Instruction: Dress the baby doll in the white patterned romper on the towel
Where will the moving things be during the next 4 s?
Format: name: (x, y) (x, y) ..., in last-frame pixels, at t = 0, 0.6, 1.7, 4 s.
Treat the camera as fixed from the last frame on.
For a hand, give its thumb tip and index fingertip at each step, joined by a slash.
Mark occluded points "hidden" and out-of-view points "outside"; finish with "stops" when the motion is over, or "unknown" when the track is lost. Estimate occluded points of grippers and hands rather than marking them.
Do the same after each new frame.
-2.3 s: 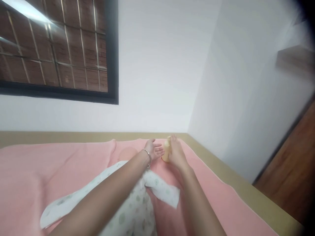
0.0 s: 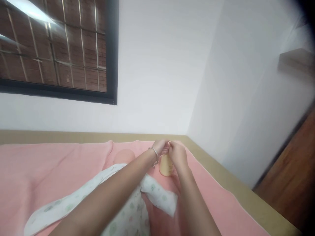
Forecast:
yellow pump bottle: (166, 165) (168, 159) (170, 167) (141, 173)
left hand: (171, 140)/(170, 144) (176, 143)/(174, 145) (173, 146)/(172, 146) (89, 156)/(113, 150)
right hand: (172, 146)/(169, 147) (174, 145)/(170, 144) (175, 147)/(170, 146) (91, 171)/(107, 149)

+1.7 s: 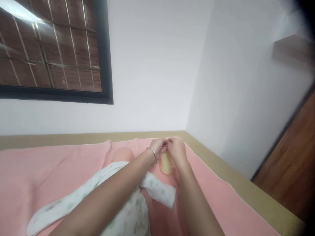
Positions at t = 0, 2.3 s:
yellow pump bottle: (167, 163) (134, 169)
left hand: (169, 142)/(167, 142) (83, 156)/(108, 149)
right hand: (171, 143)/(167, 142) (85, 171)/(102, 148)

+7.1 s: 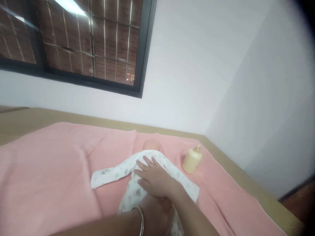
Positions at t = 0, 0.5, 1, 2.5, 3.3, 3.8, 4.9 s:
white patterned romper: (139, 191) (150, 168) (150, 157) (151, 194) (150, 194) (150, 193) (155, 195)
right hand: (142, 179)/(135, 170) (155, 157)/(158, 159) (155, 152)/(155, 155) (156, 155)/(157, 162) (157, 157)/(157, 163) (157, 154)/(158, 163) (160, 155)/(160, 162)

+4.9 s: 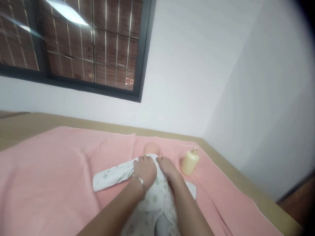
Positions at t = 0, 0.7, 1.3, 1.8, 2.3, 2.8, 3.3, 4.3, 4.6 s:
white patterned romper: (154, 196) (148, 194) (148, 197) (149, 197) (149, 197) (149, 197) (149, 198) (147, 196) (152, 196)
left hand: (153, 164)/(149, 162) (151, 157)/(146, 160) (150, 157)/(144, 159) (150, 157)/(144, 159) (150, 158)/(145, 159) (150, 157)/(145, 159) (151, 157)/(145, 159) (149, 159)/(144, 161) (152, 163)/(147, 159)
right hand: (158, 157)/(158, 164) (155, 156)/(157, 160) (156, 157)/(157, 163) (155, 157)/(157, 163) (155, 157)/(157, 164) (155, 157)/(157, 164) (155, 157)/(157, 163) (150, 161)/(154, 167) (156, 156)/(157, 164)

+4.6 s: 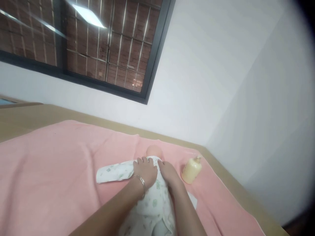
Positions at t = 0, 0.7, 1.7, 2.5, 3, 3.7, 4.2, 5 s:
left hand: (155, 165)/(150, 161) (153, 164)/(147, 162) (154, 165)/(150, 163) (152, 161)/(147, 162) (153, 163)/(147, 163) (151, 159)/(145, 163) stops

